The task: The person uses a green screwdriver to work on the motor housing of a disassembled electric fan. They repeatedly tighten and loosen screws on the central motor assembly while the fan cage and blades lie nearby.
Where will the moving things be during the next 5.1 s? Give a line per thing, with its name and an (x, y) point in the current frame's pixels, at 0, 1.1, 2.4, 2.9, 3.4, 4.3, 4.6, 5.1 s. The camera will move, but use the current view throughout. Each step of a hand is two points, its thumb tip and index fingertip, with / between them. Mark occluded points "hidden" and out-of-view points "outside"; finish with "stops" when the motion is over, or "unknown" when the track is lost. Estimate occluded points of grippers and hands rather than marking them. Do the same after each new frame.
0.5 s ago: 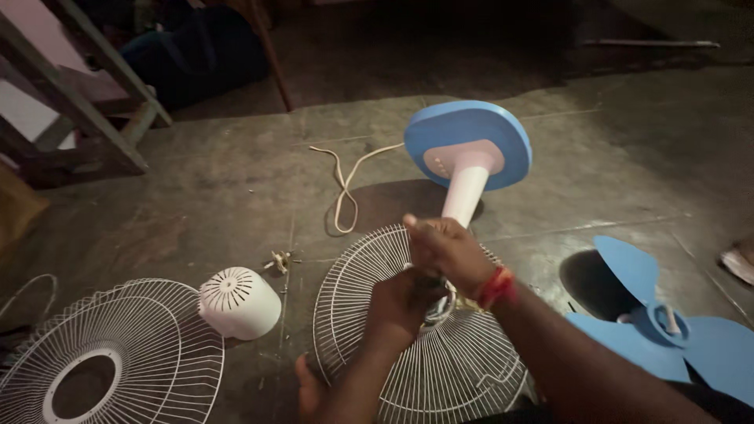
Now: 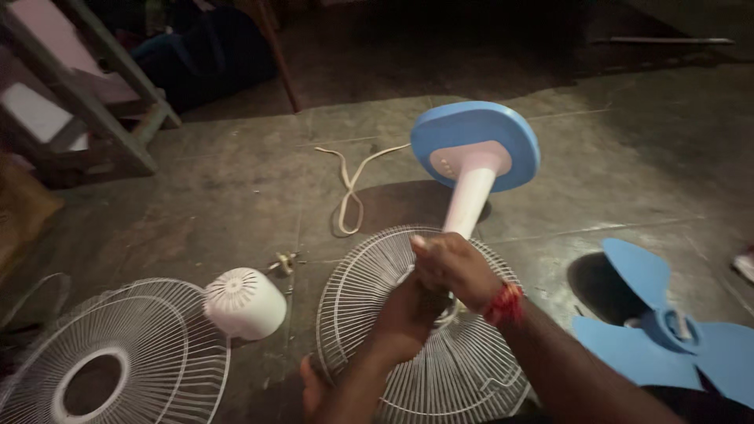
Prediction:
green screwdriver: hidden hidden (445, 263) (477, 259) (519, 235) (486, 266) (505, 275) (514, 265)
fan body with motor, rear grille and blue base: (462, 224) (452, 218) (457, 226) (454, 229) (463, 226) (463, 231) (502, 236) (529, 248)
left hand: (445, 289)/(436, 274) (416, 205)/(422, 187) (450, 270)/(429, 265) (445, 316)/(407, 265) (443, 314)/(417, 268) (438, 316)/(415, 272) (434, 318)/(431, 268) (439, 319)/(442, 273)
right hand: (412, 239)/(429, 271) (463, 221)/(451, 194) (432, 268)/(447, 248) (492, 250)/(480, 233) (515, 245)/(506, 238) (470, 273)/(479, 271) (506, 233)/(491, 254) (544, 237)/(525, 269)

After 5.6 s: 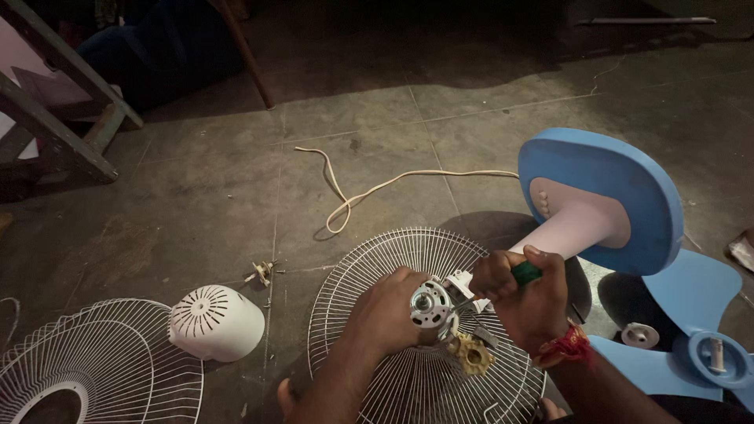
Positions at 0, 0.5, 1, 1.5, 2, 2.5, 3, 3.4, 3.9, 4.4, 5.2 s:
green screwdriver: (501, 284) (469, 293) (459, 288) (500, 249) (547, 242) (551, 244) (480, 262) (459, 243) (444, 251) stops
fan body with motor, rear grille and blue base: (518, 257) (531, 263) (530, 262) (520, 267) (518, 267) (532, 308) (539, 316) (529, 322) (514, 322) stops
left hand: (436, 343)/(430, 287) (460, 321)/(451, 269) (473, 288)/(455, 252) (466, 302)/(406, 269) (449, 314)/(402, 296) (423, 311)/(407, 264) (427, 336)/(411, 289) (425, 328)/(391, 282) (417, 329)/(387, 281) stops
right hand: (532, 248)/(516, 287) (469, 264)/(464, 254) (452, 275)/(459, 255) (511, 227)/(504, 209) (568, 201)/(555, 190) (567, 203)/(553, 194) (502, 226)/(493, 235) (474, 195)/(479, 229) (451, 202)/(460, 234) (446, 205)/(457, 236) (456, 208)/(466, 240)

